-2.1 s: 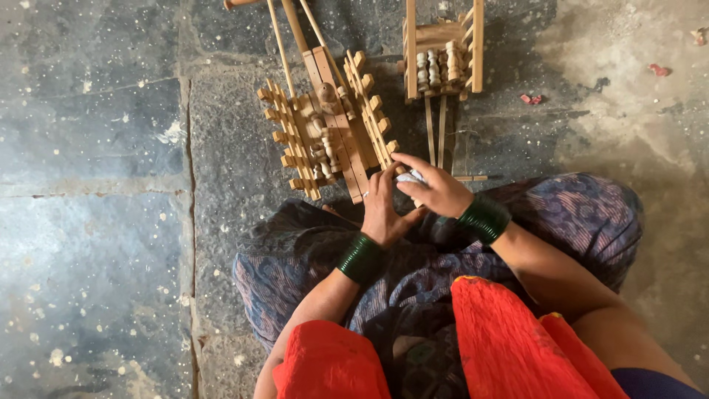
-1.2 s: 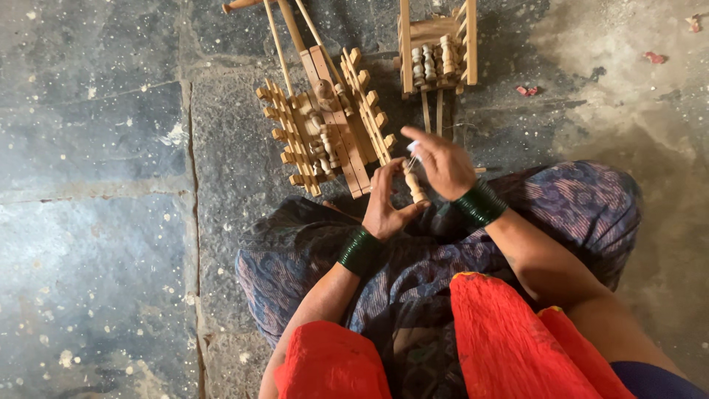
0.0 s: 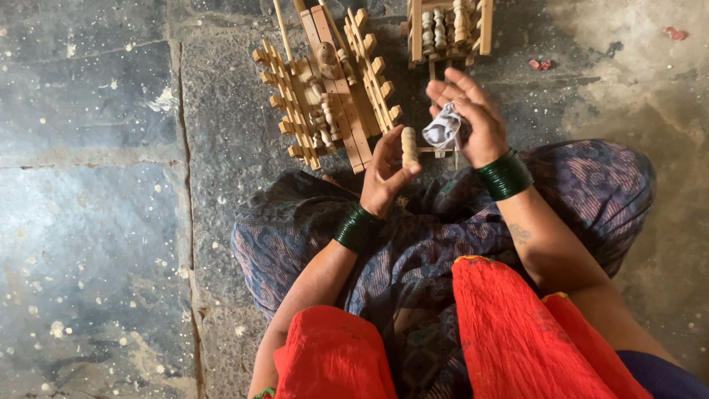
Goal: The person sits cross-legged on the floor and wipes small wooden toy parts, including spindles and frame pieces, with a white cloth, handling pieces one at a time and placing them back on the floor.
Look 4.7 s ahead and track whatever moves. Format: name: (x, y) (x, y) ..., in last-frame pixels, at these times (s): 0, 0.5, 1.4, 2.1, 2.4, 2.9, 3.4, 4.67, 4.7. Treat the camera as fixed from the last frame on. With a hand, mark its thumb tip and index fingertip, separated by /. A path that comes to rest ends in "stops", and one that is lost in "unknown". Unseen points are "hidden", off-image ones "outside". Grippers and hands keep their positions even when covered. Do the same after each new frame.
white cloth: (443, 129) (426, 163) (461, 80) (362, 125) (348, 132) (446, 138) (444, 153) (414, 152) (417, 149)
turned wooden spindle: (409, 147) (394, 145) (458, 26) hidden hidden hidden hidden hidden hidden
turned wooden spindle: (330, 116) (330, 116) (330, 116) (330, 116) (332, 121) (413, 127) (385, 161) (378, 165) (378, 165)
left hand: (420, 170)/(400, 126) (410, 163)/(380, 124) (424, 170)/(428, 145) (442, 189)/(438, 183) (438, 190)/(437, 180) (417, 154)/(413, 137) (404, 165)/(393, 168) (403, 165)/(397, 154) (402, 164)/(397, 153)
right hand: (458, 103)/(448, 75) (417, 171)/(395, 151) (460, 51)/(448, 19) (365, 134)/(344, 89) (351, 139)/(335, 93) (434, 151)/(423, 96) (430, 142)/(422, 112) (421, 154)/(423, 147) (425, 145)/(426, 143)

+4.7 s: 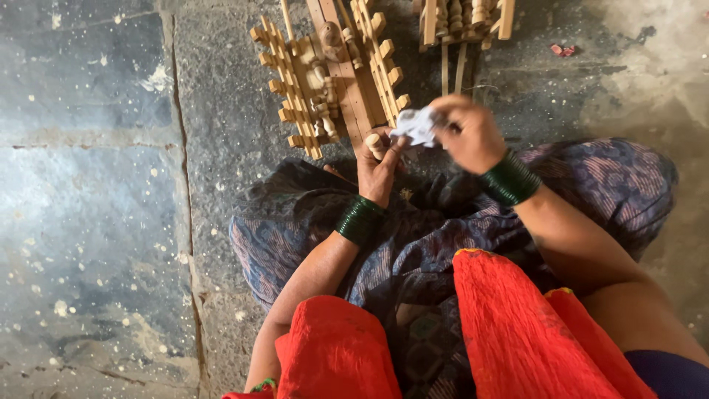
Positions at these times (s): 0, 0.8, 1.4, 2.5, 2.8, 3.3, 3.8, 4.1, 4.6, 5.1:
white cloth: (417, 126) (414, 119) (424, 136) (419, 149) (440, 129) (404, 167) (404, 178) (436, 150) (436, 139) (415, 161)
turned wooden spindle: (376, 144) (379, 148) (385, 147) (385, 139) (394, 134) (392, 150) (403, 144) (394, 156) stops
left hand: (401, 142)/(396, 131) (400, 164)/(401, 132) (413, 150)/(409, 123) (402, 152)/(396, 112) (390, 131)/(396, 107) (373, 124)/(412, 125) (368, 125)/(408, 129) (361, 125)/(404, 131) (357, 126)/(397, 129) (379, 138)/(396, 121)
right hand: (425, 122)/(426, 120) (424, 131)/(432, 100) (429, 123)/(421, 109) (419, 149)/(422, 140) (446, 132)/(448, 113) (405, 169)/(401, 156) (400, 176)/(406, 156) (430, 149)/(439, 134) (433, 141)/(443, 128) (394, 191)/(408, 137)

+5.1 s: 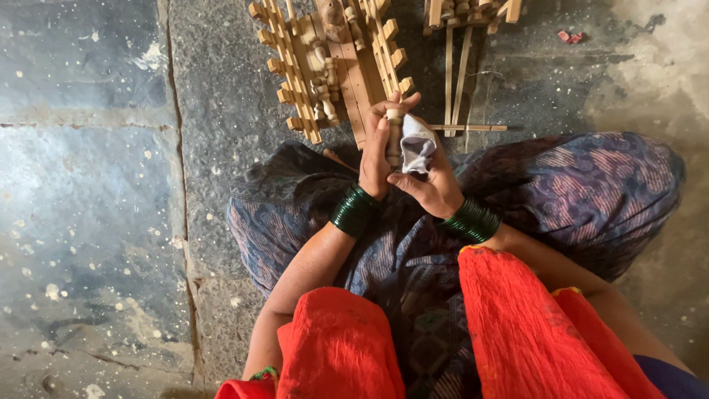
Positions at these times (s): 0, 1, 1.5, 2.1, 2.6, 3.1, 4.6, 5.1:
white cloth: (417, 144) (450, 109) (423, 115) (424, 120) (432, 123) (452, 118) (424, 137) (435, 120)
turned wooden spindle: (394, 135) (410, 119) (412, 98) (417, 102) (415, 108) (428, 116) (409, 105) (420, 85)
left hand: (380, 120)/(399, 103) (407, 127)/(397, 120) (398, 123)/(398, 96) (424, 141)/(406, 98) (424, 141)/(407, 98) (417, 135)/(420, 103) (397, 121)/(406, 102) (412, 124)/(404, 97)
right hand: (394, 175)/(410, 119) (459, 109)/(457, 96) (417, 132)/(434, 109) (438, 127)/(422, 109) (433, 124)/(430, 129) (426, 124)/(436, 119) (409, 136)/(406, 119) (420, 115)/(413, 103)

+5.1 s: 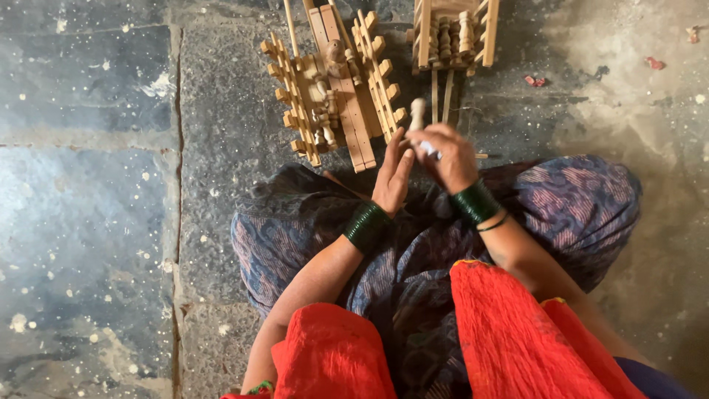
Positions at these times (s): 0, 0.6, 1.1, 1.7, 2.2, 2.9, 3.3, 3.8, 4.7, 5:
white cloth: (429, 150) (457, 65) (426, 94) (359, 136) (356, 127) (345, 138) (352, 132) (483, 96) (434, 137) (430, 136)
turned wooden spindle: (417, 117) (453, 33) (453, 48) stops
turned wooden spindle: (328, 131) (328, 131) (328, 131) hidden hidden hidden (339, 118) (467, 86) (423, 138) (421, 130)
left hand: (408, 153)/(400, 130) (426, 165)/(432, 150) (455, 195)/(461, 187) (462, 210)/(458, 196) (462, 212)/(461, 197) (461, 214)/(464, 200) (461, 213)/(461, 198) (451, 219)/(448, 210) (432, 215)/(429, 208) (430, 212)/(430, 200)
right hand: (415, 146)/(409, 135) (444, 67)/(443, 43) (406, 86)/(407, 84) (362, 144)/(343, 109) (355, 140)/(354, 118) (365, 143)/(344, 109) (364, 141)/(342, 105) (458, 110)/(475, 71) (424, 142)/(428, 114) (422, 139)/(428, 134)

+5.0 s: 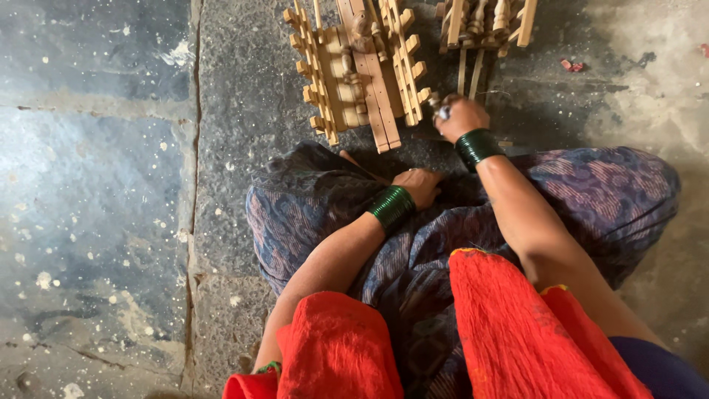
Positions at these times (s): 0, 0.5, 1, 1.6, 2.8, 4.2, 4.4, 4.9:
white cloth: (443, 112) (459, 142) (445, 139) (452, 131) (442, 141) (487, 81) (494, 35) (506, 44)
turned wooden spindle: (434, 105) (434, 130) (433, 139) (439, 141) (434, 140) (484, 54) (499, 5) (484, 29)
left hand: (437, 192)/(438, 179) (445, 162)/(421, 102) (442, 160)/(427, 113) (452, 166)/(425, 117) (437, 163)/(420, 115) (449, 167)/(432, 130) (448, 178)/(443, 145) (451, 184)/(452, 153)
right hand: (434, 115)/(441, 110) (446, 147)/(443, 137) (431, 129)/(436, 94) (444, 116)/(434, 99) (422, 161)/(419, 108) (471, 84)/(471, 74) (482, 37)/(483, 25) (490, 42)/(494, 24)

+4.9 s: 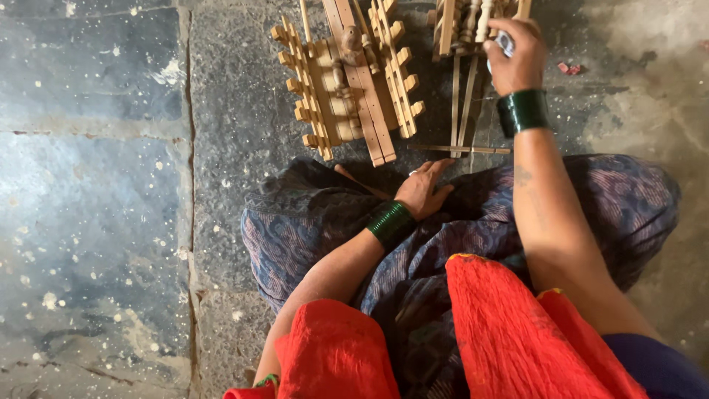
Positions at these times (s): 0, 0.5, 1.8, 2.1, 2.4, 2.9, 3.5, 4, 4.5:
white cloth: (502, 45) (418, 127) (382, 130) (386, 125) (423, 114) (449, 137) (442, 142) (442, 134) (443, 128)
turned wooden spindle: hidden hidden hidden hidden (403, 113) (424, 145) (423, 152) (416, 152) (425, 151)
wooden toy cart with pegged side rails: (350, 78) (350, 78) (327, 82) stops
left hand: (451, 189)/(450, 157) (439, 199)/(440, 177) (432, 208)/(433, 186) (433, 208)/(433, 187) (434, 197)/(434, 173) (424, 154)/(418, 139) (426, 157)/(423, 143) (424, 146)/(426, 154) (427, 153)/(417, 148)
right hand: (485, 43)/(488, 25) (416, 123)/(408, 108) (404, 141)/(378, 114) (391, 134)/(385, 114) (416, 121)/(414, 110) (441, 145)/(435, 131) (428, 133)/(428, 131) (427, 129)/(429, 125) (430, 126)/(431, 122)

